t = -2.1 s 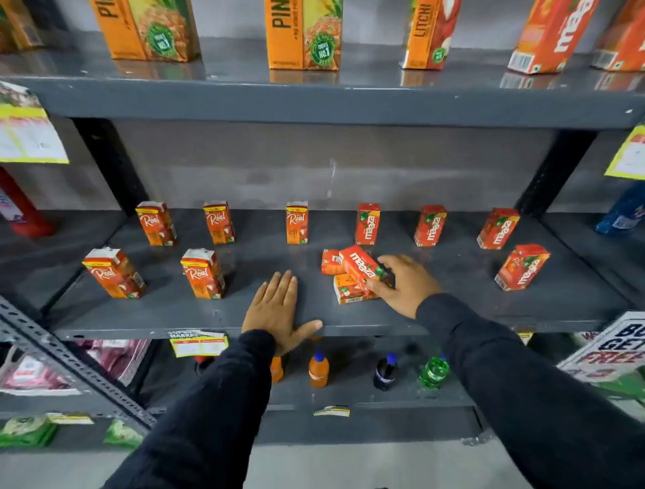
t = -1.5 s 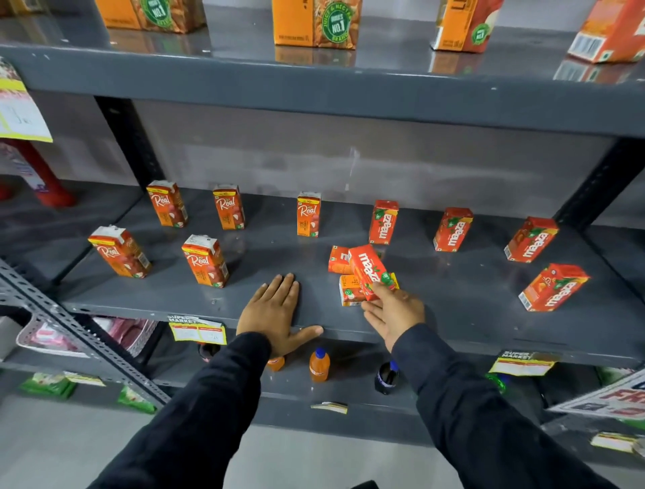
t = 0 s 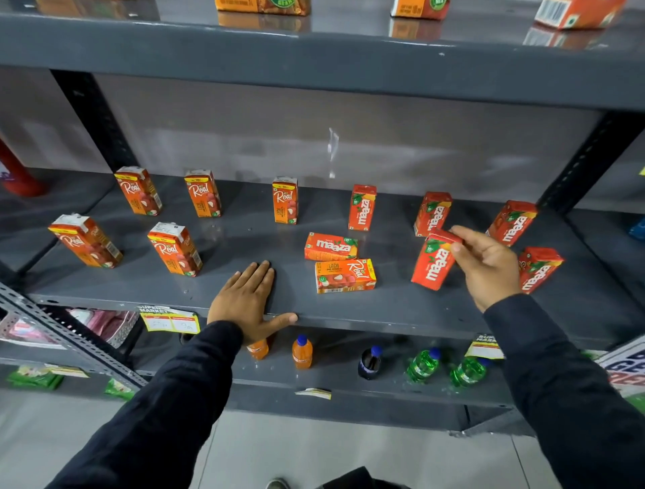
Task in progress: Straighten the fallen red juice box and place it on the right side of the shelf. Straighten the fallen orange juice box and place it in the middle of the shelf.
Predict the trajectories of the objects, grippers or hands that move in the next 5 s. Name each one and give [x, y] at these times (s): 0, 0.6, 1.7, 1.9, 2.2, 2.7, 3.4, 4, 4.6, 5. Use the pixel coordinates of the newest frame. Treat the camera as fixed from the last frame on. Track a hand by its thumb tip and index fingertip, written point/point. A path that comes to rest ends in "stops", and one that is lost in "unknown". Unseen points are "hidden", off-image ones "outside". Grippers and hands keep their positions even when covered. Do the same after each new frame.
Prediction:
red Maaza juice box: [435, 260] [446, 269] stops
orange Real juice box: [345, 275] [345, 275] [344, 276] [348, 276] [385, 283] [383, 290] [383, 276] [370, 264] [369, 265] [349, 258]
left hand: [296, 315]/[271, 266] [295, 314]/[270, 266] [291, 315]/[270, 265] [291, 315]/[270, 265] [292, 315]/[271, 265] [292, 315]/[271, 265] [292, 314]/[271, 265] [292, 315]/[271, 265] [292, 316]/[271, 265] [271, 316]/[249, 262]
right hand: [451, 247]/[450, 227] [461, 254]/[457, 240] [357, 294]/[360, 260] [359, 290]/[364, 256] [377, 248]/[381, 244] [383, 242]/[388, 262] [393, 245]/[378, 256] [370, 259]/[376, 240] [365, 287]/[372, 267] [328, 318]/[325, 302]

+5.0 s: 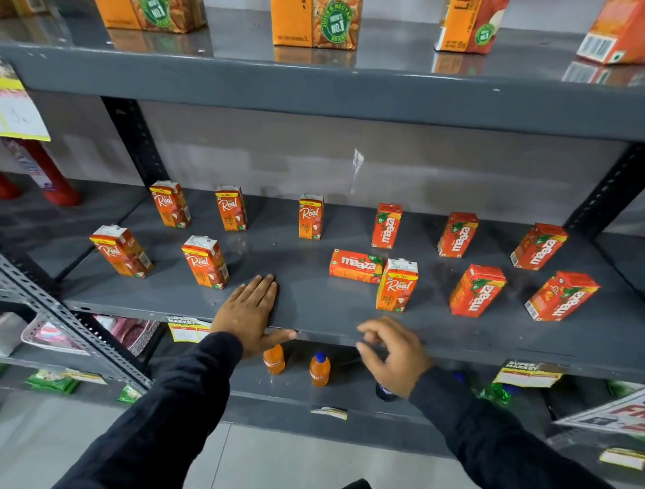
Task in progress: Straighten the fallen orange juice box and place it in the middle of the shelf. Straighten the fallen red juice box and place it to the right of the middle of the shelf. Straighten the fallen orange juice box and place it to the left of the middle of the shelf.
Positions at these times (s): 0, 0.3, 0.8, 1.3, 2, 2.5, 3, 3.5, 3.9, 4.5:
orange Real juice box: [397, 285] [397, 285] [397, 285] [397, 285] [397, 285] [397, 285] [397, 285] [397, 285] [393, 286] [282, 284]
red Maaza juice box: [356, 266] [374, 262] [329, 256] [323, 242] [321, 268] [337, 289] [346, 287] stops
left hand: [298, 332]/[277, 277] [298, 331]/[275, 276] [298, 331]/[277, 276] [298, 331]/[276, 277] [297, 331]/[275, 278] [298, 331]/[276, 278] [297, 330]/[276, 279] [297, 330]/[276, 279] [296, 330]/[275, 276] [279, 332]/[255, 282]
right hand: [357, 337]/[355, 320] [333, 268]/[321, 244] [321, 253]/[318, 229] [347, 231]/[330, 250] [311, 290]/[315, 284] [318, 312]/[329, 294] [341, 302]/[353, 284] [371, 329]/[376, 315] [392, 311]/[401, 288] [288, 307]/[292, 286]

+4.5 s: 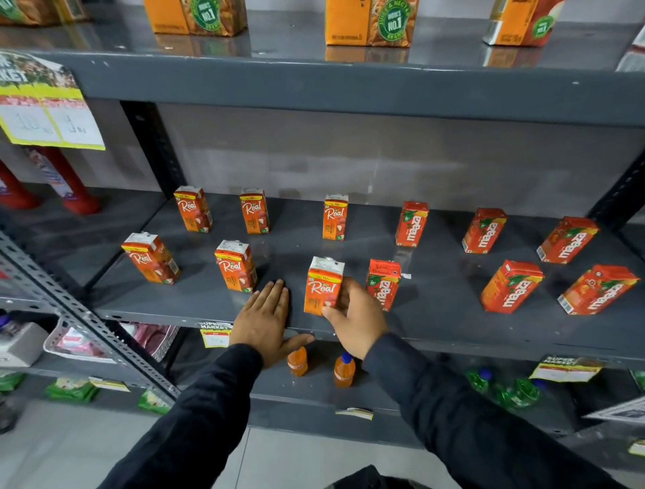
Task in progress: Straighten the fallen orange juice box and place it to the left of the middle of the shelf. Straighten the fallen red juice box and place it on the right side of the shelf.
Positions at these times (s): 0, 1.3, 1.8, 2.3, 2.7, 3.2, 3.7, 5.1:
red Maaza juice box: [383, 283] [401, 280] [411, 279] stops
left hand: [314, 335]/[284, 285] [314, 333]/[284, 289] [314, 332]/[284, 285] [313, 333]/[285, 283] [314, 333]/[285, 285] [314, 333]/[285, 284] [315, 333]/[285, 286] [328, 335]/[281, 290]
right hand: [323, 309]/[326, 288] [381, 295]/[411, 290] [387, 295]/[418, 287] [325, 308]/[341, 272] [330, 293]/[334, 276] [327, 300]/[341, 270] [392, 302]/[422, 287] [532, 308]/[600, 298]

